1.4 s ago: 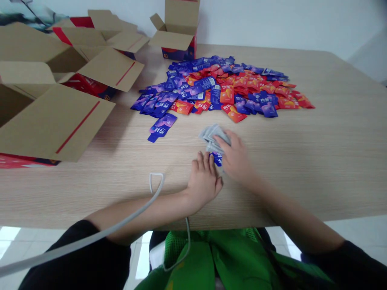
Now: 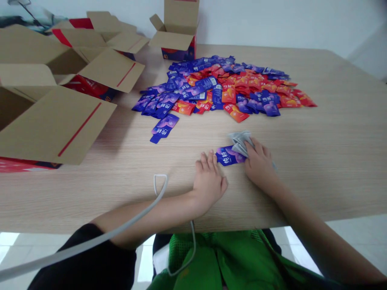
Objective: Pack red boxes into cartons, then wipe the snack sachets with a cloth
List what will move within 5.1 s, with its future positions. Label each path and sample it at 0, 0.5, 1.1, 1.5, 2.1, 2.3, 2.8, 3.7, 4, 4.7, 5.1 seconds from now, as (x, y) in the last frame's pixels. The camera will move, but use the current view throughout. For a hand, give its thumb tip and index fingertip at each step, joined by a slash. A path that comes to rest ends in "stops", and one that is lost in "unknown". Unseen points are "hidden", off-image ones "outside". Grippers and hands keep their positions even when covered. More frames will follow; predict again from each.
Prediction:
grey cloth: (241, 143) (210, 143) (245, 141) (216, 145) (222, 132) (209, 144) (244, 137) (250, 143) (250, 144) stops
blue snack sachet: hidden (245, 151) (233, 155) (222, 161) (224, 157) (245, 151) (232, 155) (232, 154) (236, 153) (233, 155) (228, 154)
right hand: (248, 157)/(244, 141) (218, 154)/(212, 143) (253, 150)/(245, 137) (225, 157)/(217, 143) (233, 147)/(222, 133) (218, 153)/(209, 143) (252, 148)/(246, 135) (251, 154)/(252, 140) (254, 154)/(251, 139) (253, 155)/(253, 136) (253, 153)/(252, 134)

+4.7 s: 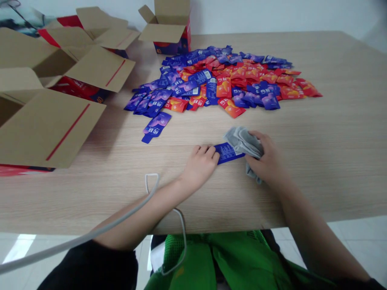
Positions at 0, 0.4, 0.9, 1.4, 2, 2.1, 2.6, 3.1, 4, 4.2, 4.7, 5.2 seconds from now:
grey cloth: (246, 145) (246, 144) (206, 142) (239, 136) (230, 140) (231, 139) (219, 142) (204, 138) (203, 136) (199, 143) (237, 132) (207, 142)
blue snack sachet: (227, 153) (221, 152) (200, 157) (221, 152) (218, 154) (219, 153) (215, 157) (210, 158) (210, 158) (236, 148) (221, 151) (212, 160)
left hand: (214, 158)/(214, 158) (210, 174)/(209, 156) (213, 176)/(207, 157) stops
right hand: (248, 153)/(247, 133) (247, 150)/(247, 130) (211, 158)/(206, 142) (243, 145)/(235, 130) (238, 153)/(231, 135) (239, 151)/(232, 133) (228, 155)/(220, 142) (216, 150)/(205, 136) (215, 149)/(205, 135) (206, 153)/(200, 142) (245, 142)/(239, 129) (216, 154)/(209, 141)

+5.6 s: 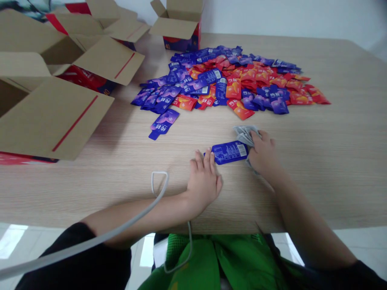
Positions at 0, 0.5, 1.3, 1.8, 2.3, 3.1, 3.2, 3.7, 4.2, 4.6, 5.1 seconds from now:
grey cloth: (246, 136) (221, 142) (208, 140) (243, 134) (225, 137) (209, 145) (217, 145) (244, 138) (245, 136) (214, 143) (238, 138)
blue snack sachet: (229, 152) (221, 159) (243, 145) (229, 150) (223, 155) (243, 146) (244, 141) (231, 150) (230, 153) (219, 160) (229, 153)
right hand: (253, 146)/(249, 130) (230, 157)/(225, 140) (216, 151)/(210, 139) (250, 144)/(241, 130) (233, 151)/(228, 136) (220, 160)/(213, 145) (225, 161)/(218, 144) (250, 151)/(246, 135) (250, 148)/(241, 126) (223, 156)/(215, 143) (247, 151)/(237, 135)

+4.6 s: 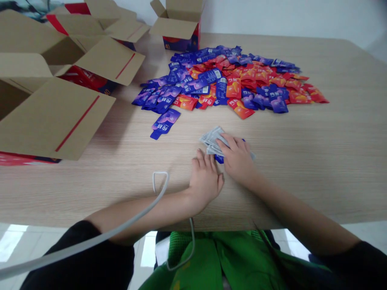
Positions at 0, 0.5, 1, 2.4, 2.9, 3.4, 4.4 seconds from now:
grey cloth: (214, 142) (238, 137) (223, 139) (261, 152) (283, 141) (275, 140) (251, 138)
blue snack sachet: (220, 159) (229, 152) (222, 157) (231, 151) stops
right hand: (224, 155)/(215, 142) (247, 149)/(237, 134) (231, 154)/(226, 139) (260, 150)/(269, 142) (274, 160)/(270, 150) (272, 152)/(277, 139) (253, 150)/(249, 137)

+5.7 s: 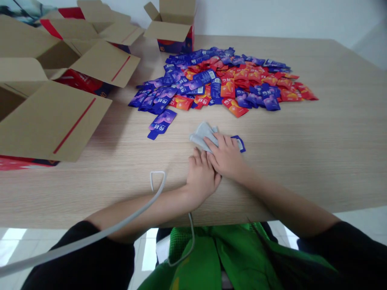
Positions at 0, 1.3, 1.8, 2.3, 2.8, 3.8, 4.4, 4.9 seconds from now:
grey cloth: (204, 137) (242, 133) (202, 139) (240, 131) (220, 133) (230, 134) (208, 133) (237, 133)
blue snack sachet: (238, 144) (227, 147) (238, 143) (227, 148) (219, 151) (223, 149) (214, 153) (225, 149)
right hand: (211, 151)/(207, 138) (247, 148)/(241, 135) (214, 153)/(205, 142) (246, 143)/(239, 131) (227, 150)/(221, 137) (237, 152)/(232, 137) (221, 149)/(211, 136) (241, 150)/(237, 134)

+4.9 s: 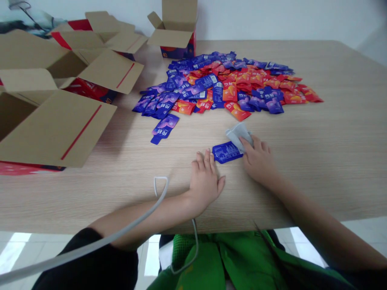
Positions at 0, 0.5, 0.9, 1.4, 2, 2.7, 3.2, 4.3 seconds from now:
grey cloth: (239, 136) (208, 138) (235, 135) (233, 128) (212, 142) (241, 137) (178, 119) (208, 151)
blue snack sachet: (228, 152) (242, 146) (226, 152) (229, 151) (229, 150) (228, 151) (166, 134) (155, 125)
red snack sachet: (184, 107) (184, 107) (184, 107) (184, 107) (184, 107) (184, 107) (184, 107) (217, 139)
left hand: (222, 177)/(211, 154) (222, 176)/(211, 156) (222, 177)/(211, 155) (222, 176)/(211, 154) (223, 176)/(211, 155) (222, 176)/(215, 153) (197, 148)/(177, 134) (195, 160)/(192, 142)
right hand: (244, 153)/(240, 138) (221, 154)/(210, 142) (242, 152)/(236, 138) (244, 142)/(230, 127) (224, 158)/(214, 145) (245, 153)/(241, 140) (186, 130)/(180, 120) (218, 160)/(206, 141)

